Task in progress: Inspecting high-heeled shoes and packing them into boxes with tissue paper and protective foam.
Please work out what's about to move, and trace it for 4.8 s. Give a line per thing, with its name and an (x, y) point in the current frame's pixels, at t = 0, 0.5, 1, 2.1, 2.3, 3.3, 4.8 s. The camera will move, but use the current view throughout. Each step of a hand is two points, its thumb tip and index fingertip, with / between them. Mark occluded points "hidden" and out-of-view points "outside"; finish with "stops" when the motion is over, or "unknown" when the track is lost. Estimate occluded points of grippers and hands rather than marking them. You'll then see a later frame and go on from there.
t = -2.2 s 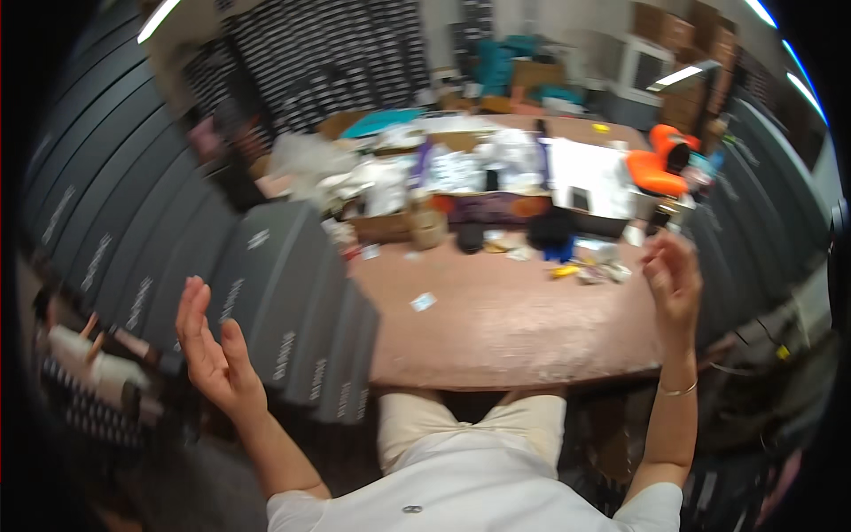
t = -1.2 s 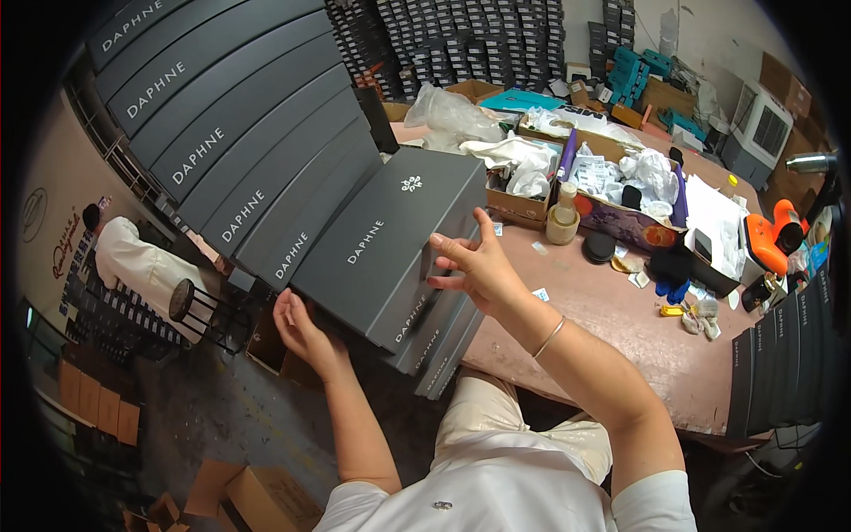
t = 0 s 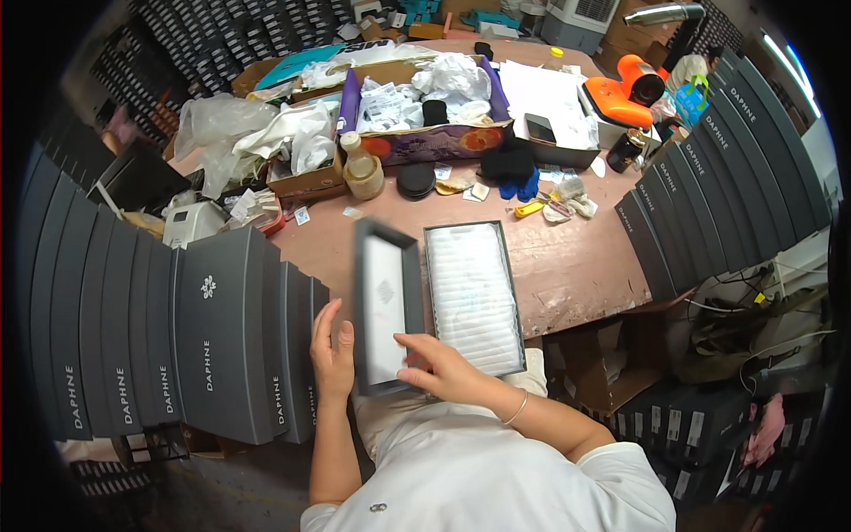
dark gray DAPHNE shoebox lid: (388, 306) (349, 342) stops
white ribbed foam sheet: (472, 295) (450, 286) (394, 311) (390, 306) (390, 306) (450, 318) (443, 268)
white fabric shoe bag: hidden (483, 278) (454, 302) (560, 256) stops
white fabric shoe bag: hidden hidden (483, 272) (483, 272) (483, 272) (483, 272) (449, 276)
bunch of paper tags and sachets: hidden (484, 305) (465, 299) (447, 330) (446, 331) (432, 295) (432, 295)
left hand: (350, 325)/(338, 305) (512, 409)/(520, 387) (436, 332)/(424, 306) (442, 320)/(451, 305) (444, 322)/(445, 305) (449, 313)/(431, 302) (415, 293)/(441, 285)
right hand: (414, 365)/(414, 328) (436, 344)/(432, 328) (481, 305)/(468, 279) (562, 279)/(569, 277) (504, 308)/(511, 283) (533, 373)/(519, 374) (480, 265)/(466, 230)

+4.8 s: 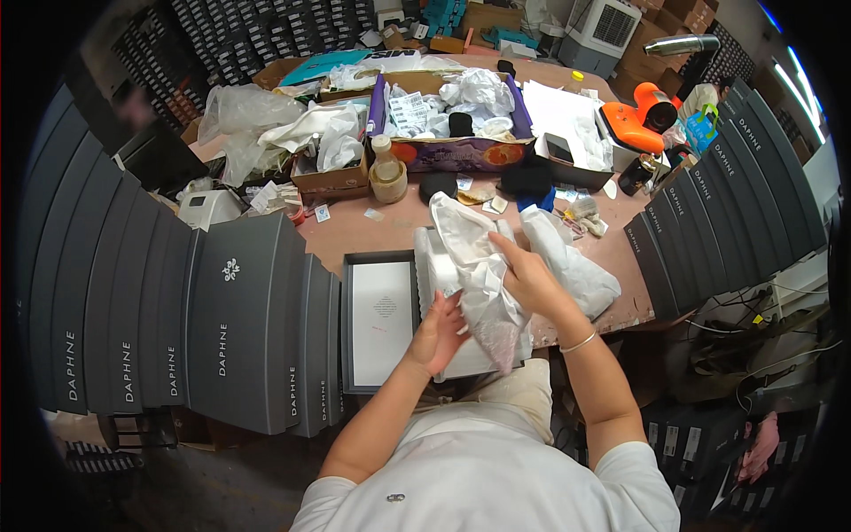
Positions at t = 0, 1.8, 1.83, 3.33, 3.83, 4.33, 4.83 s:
white fabric shoe bag: (479, 275) (363, 272) stops
glittery pink and beige high-heeled shoe: (492, 317) (440, 346) (440, 342) (427, 349) (415, 344) (428, 347) (428, 344)
crumpled white tissue wad: hidden (440, 315) (439, 308) (426, 321) (468, 289) (461, 275) (461, 275)
white foam toe insert: hidden hidden hidden hidden (410, 319) (418, 319) (469, 290)
left hand: (438, 293)/(461, 288) (443, 354)/(452, 337) (442, 351)/(449, 333) (441, 364)/(419, 335) (421, 359)/(417, 335) (425, 360)/(418, 331) (441, 355)/(422, 325)
right hand: (501, 272)/(490, 237) (478, 321)/(452, 309) (476, 322)/(454, 305) (418, 347)/(424, 307) (461, 315)/(467, 291) (440, 338)/(442, 333) (406, 338)/(407, 313)

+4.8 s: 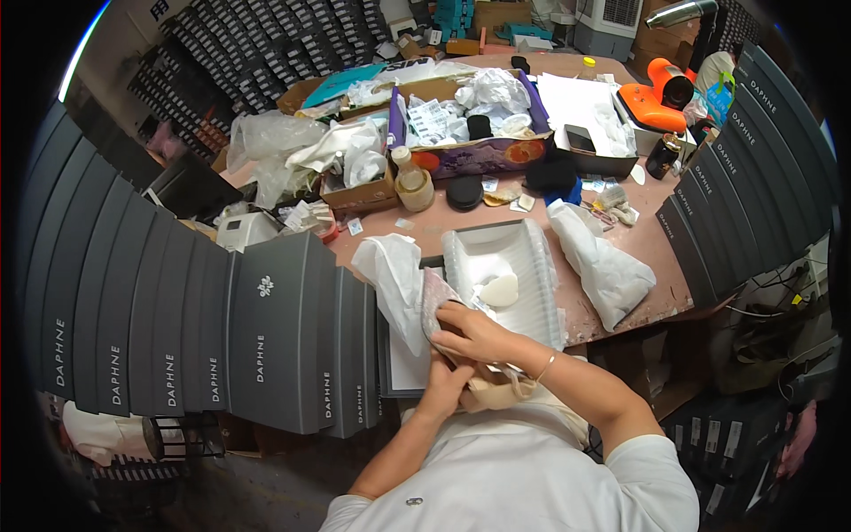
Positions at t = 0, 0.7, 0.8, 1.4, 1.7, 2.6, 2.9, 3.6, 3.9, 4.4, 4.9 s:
glittery pink and beige high-heeled shoe: (460, 346) (468, 370) (471, 370) (465, 351) (435, 349) (450, 347) (434, 355) (451, 362) (439, 344) (450, 347) (468, 351)
crumpled white tissue wad: (485, 275) (485, 275) (485, 275) (485, 275) (485, 275) (485, 275) (481, 280) (503, 326) (502, 332) (449, 327) (459, 316)
white foam toe insert: (500, 291) (500, 291) (500, 291) (500, 291) (500, 291) (443, 322) (432, 340) (433, 328) (433, 324) hidden hidden
left hand: (474, 357)/(455, 328) (434, 307)/(439, 292) (435, 301)/(438, 287) (416, 324)/(447, 315) (402, 320)/(439, 318) (417, 331)/(446, 322) (438, 348)/(442, 337) (426, 346)/(447, 339) (418, 335)/(444, 334) (440, 342)/(447, 327) (461, 336)/(484, 338)
right hand: (436, 342)/(438, 317) (428, 361)/(438, 321) (423, 365)/(431, 317) (418, 341)/(426, 314) (474, 336)/(474, 320) (442, 344)/(447, 340) (471, 305)/(470, 287) (442, 325)/(432, 301) (507, 343)/(499, 320) (450, 344)/(460, 322) (460, 321)/(459, 263)

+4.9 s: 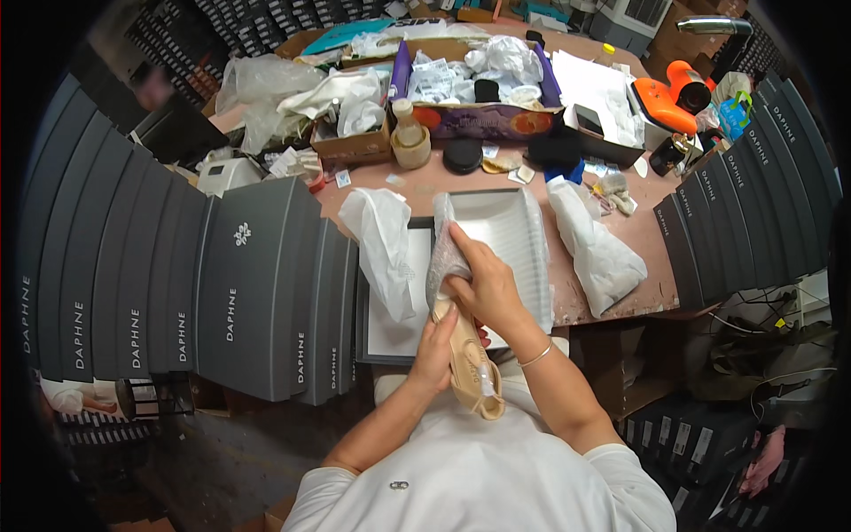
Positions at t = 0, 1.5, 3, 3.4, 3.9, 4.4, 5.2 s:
white fabric shoe bag: (597, 251) (597, 251) (588, 230) (500, 262) (438, 325) (461, 213) (512, 309)
glittery pink and beige high-heeled shoe: (460, 322) (427, 273) (406, 251) stops
glittery pink and beige high-heeled shoe: hidden hidden (587, 237) (502, 263) (468, 305) (536, 217) (458, 304)
crumpled white tissue wad: hidden hidden hidden hidden hidden (549, 227) (460, 282)
left hand: (449, 305)/(471, 309) (401, 271)/(420, 255) (495, 321)/(473, 272) (480, 331)/(474, 285) (366, 298)/(399, 293) (345, 259)/(386, 246) (450, 291)/(475, 293)
right hand: (450, 289)/(455, 226) (469, 361)/(472, 300) (579, 260)/(583, 253) (530, 264)/(537, 238) (512, 305)/(504, 265) (554, 242)/(567, 228) (494, 297)/(493, 250)

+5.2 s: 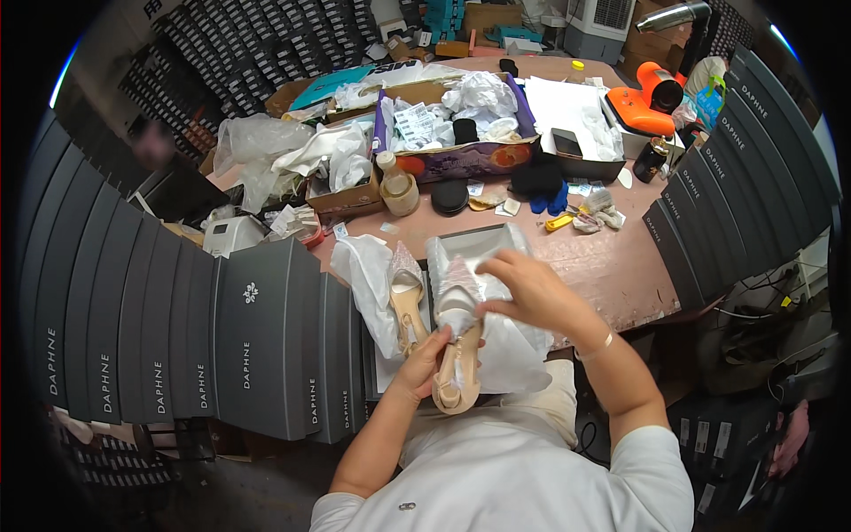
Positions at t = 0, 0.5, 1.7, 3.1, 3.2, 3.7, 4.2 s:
white fabric shoe bag: (505, 339) (469, 252) (478, 268) stops
glittery pink and beige high-heeled shoe: (457, 339) (445, 345) (442, 340) (442, 386) (436, 381) (418, 379) (441, 374)
crumpled white tissue wad: (456, 319) (437, 329) hidden (497, 331) stops
white foam toe insert: hidden hidden (433, 327) (497, 293) stops
left hand: (448, 328)/(473, 328) (433, 340)/(446, 329) (456, 370)/(428, 323) (384, 303)/(406, 292) (388, 298)/(411, 289) (379, 316)/(402, 304) (397, 346)/(435, 339)
right hand: (488, 330)/(483, 287) (485, 287)/(485, 285) (456, 341)/(459, 307) (385, 345)/(398, 319) (386, 331)/(405, 314) (458, 374)/(449, 394) (445, 382)/(441, 356)

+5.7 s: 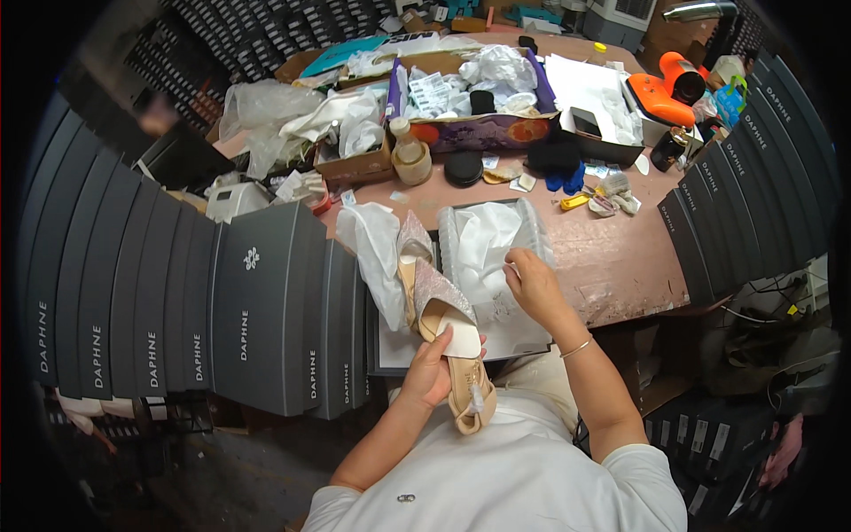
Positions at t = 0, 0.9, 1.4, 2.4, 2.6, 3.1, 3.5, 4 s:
glittery pink and beige high-heeled shoe: (412, 259) (412, 259) (412, 259) (412, 259) (412, 259) (412, 259) (412, 259) (409, 286)
glittery pink and beige high-heeled shoe: (455, 346) (467, 349) (485, 351) (508, 364) (541, 389) (510, 350) (468, 306) (480, 302)
white foam toe insert: (460, 338) (477, 323) hidden hidden hidden hidden hidden hidden
left hand: (455, 333)/(465, 323) (465, 335)/(483, 333) (485, 349)/(493, 336) (487, 332)/(511, 336) (536, 346)/(562, 353) (511, 355)/(521, 342) (386, 303)/(384, 289) (395, 289)/(394, 266)
right hand: (508, 271)/(508, 261) (493, 330)/(490, 317) (466, 301)/(458, 280) (497, 342)/(503, 332) (555, 352)/(588, 329) (519, 307)/(531, 273) (476, 268)/(481, 258) (497, 301)/(491, 295)

